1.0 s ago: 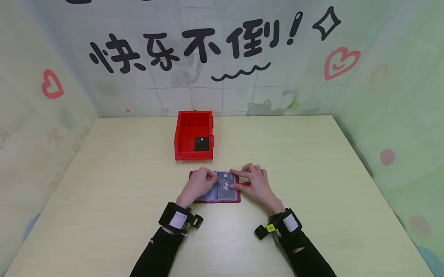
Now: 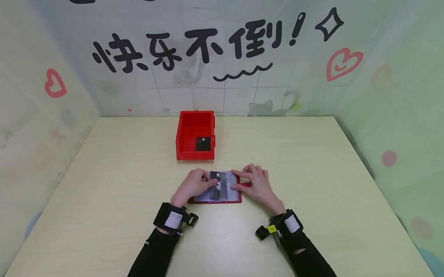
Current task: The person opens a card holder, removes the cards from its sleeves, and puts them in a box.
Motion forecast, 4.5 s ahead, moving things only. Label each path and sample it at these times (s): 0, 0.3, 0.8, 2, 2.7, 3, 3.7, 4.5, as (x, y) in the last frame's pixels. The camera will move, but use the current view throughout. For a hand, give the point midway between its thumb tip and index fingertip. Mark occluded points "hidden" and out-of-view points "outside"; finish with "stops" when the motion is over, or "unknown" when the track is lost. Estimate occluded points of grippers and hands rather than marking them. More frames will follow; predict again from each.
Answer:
dark VIP card: (219, 186) (213, 184) (207, 179) (199, 139) (203, 141) stops
left hand: (211, 182) (209, 178) (203, 171) (191, 134) (201, 140) (203, 146) (208, 152) (215, 182)

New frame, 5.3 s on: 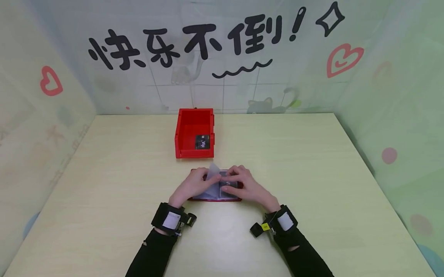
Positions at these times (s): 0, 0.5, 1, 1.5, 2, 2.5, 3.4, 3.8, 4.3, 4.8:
dark VIP card: (228, 183) (228, 183) (228, 183) (228, 183) (226, 184) (225, 184) (221, 184) (214, 183) (209, 182) (202, 176)
left hand: (215, 175) (204, 170) (212, 175) (215, 174) (216, 176) (214, 177) (212, 179) (208, 176) (204, 172) (197, 167)
right hand: (219, 182) (227, 178) stops

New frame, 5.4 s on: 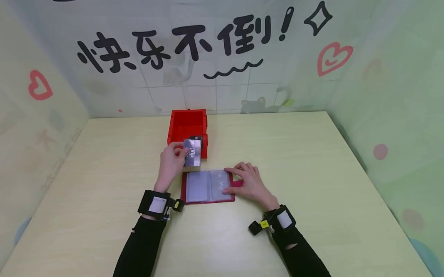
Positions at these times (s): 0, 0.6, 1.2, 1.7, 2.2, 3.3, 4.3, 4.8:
dark VIP card: (192, 153) (191, 137) (196, 141) stops
left hand: (185, 146) (184, 132) (192, 138) (194, 146) (196, 148) (207, 179) (201, 172) (198, 172)

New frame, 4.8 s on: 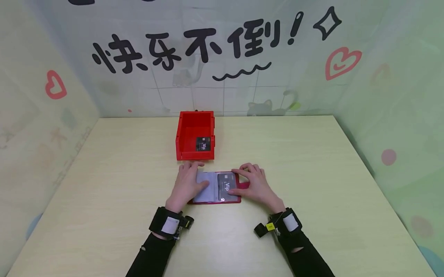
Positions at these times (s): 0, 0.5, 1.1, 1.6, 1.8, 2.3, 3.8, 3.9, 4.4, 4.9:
dark VIP card: (227, 187) (227, 187) (227, 187) (226, 186) (226, 186) (228, 189) (205, 173) (205, 169) (200, 154) (196, 138)
left hand: (204, 172) (215, 177) (215, 175) (215, 173) (216, 173) (218, 175) (201, 162) (202, 162) (198, 152) (194, 137)

